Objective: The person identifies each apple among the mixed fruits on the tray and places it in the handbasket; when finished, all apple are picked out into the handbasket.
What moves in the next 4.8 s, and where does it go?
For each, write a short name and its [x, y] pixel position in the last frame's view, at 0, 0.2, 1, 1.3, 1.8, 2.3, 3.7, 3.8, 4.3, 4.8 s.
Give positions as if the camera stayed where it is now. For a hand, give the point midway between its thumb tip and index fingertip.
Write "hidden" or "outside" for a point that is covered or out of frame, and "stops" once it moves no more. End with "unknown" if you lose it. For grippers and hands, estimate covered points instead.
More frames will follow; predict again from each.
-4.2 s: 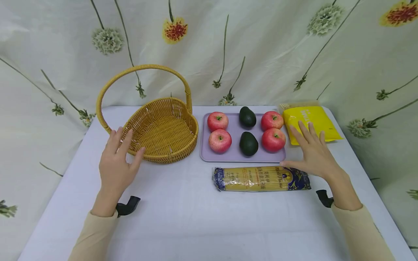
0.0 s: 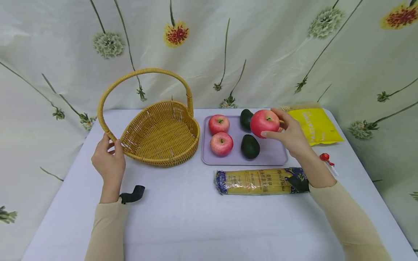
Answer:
red apple: [265, 124] [250, 120] [191, 118] [175, 118] [156, 121] [152, 124] [150, 131] stops
right hand: [259, 120] [244, 116] [183, 114] [167, 114] [149, 118] [145, 123] [148, 128] [148, 127] [150, 130] [198, 128]

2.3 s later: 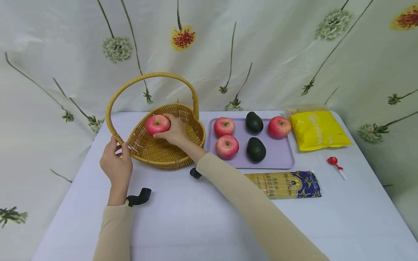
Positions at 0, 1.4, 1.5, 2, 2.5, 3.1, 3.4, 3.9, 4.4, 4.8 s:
right hand: [151, 125] [154, 130] [154, 130] [156, 132] [204, 131] [264, 108] [277, 105] [278, 111] [276, 114] [274, 117]

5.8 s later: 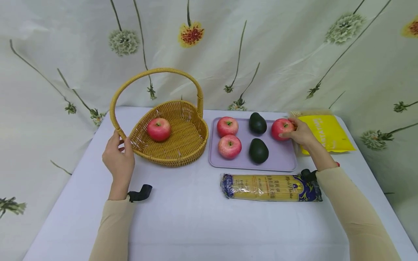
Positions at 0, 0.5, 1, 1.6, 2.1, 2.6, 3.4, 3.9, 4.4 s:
red apple: [283, 130] [283, 129] [285, 123] [272, 118] [234, 119] [190, 119] [177, 119] stops
right hand: [276, 126] [276, 124] [279, 119] [265, 114] [226, 115] [183, 115] [170, 116] stops

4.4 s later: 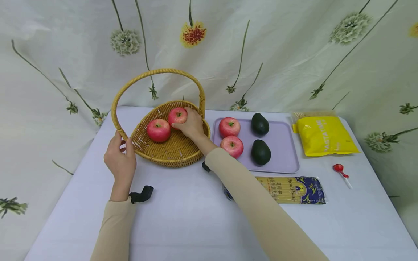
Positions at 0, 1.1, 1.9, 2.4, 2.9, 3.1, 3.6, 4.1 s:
right hand: [171, 116] [171, 116] [185, 125] [216, 134] [226, 137] [226, 138] [223, 142] [223, 143]

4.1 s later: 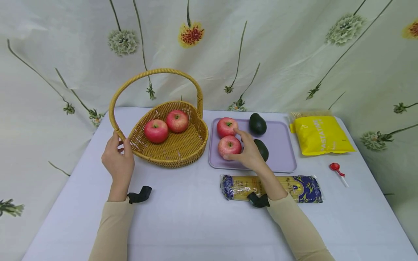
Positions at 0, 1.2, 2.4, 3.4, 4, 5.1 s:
pinkish red apple: [230, 147] [230, 147] [229, 145] [187, 131] [167, 138] [158, 146]
right hand: [221, 142] [220, 145] [220, 142] [179, 128] [159, 135] [150, 143]

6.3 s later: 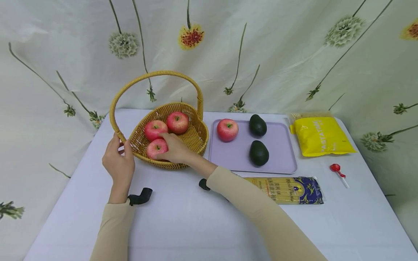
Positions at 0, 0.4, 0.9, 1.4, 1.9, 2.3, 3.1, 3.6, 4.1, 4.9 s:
right hand: [149, 144] [150, 139] [172, 132] [208, 115] [221, 111] [222, 117] [221, 121] stops

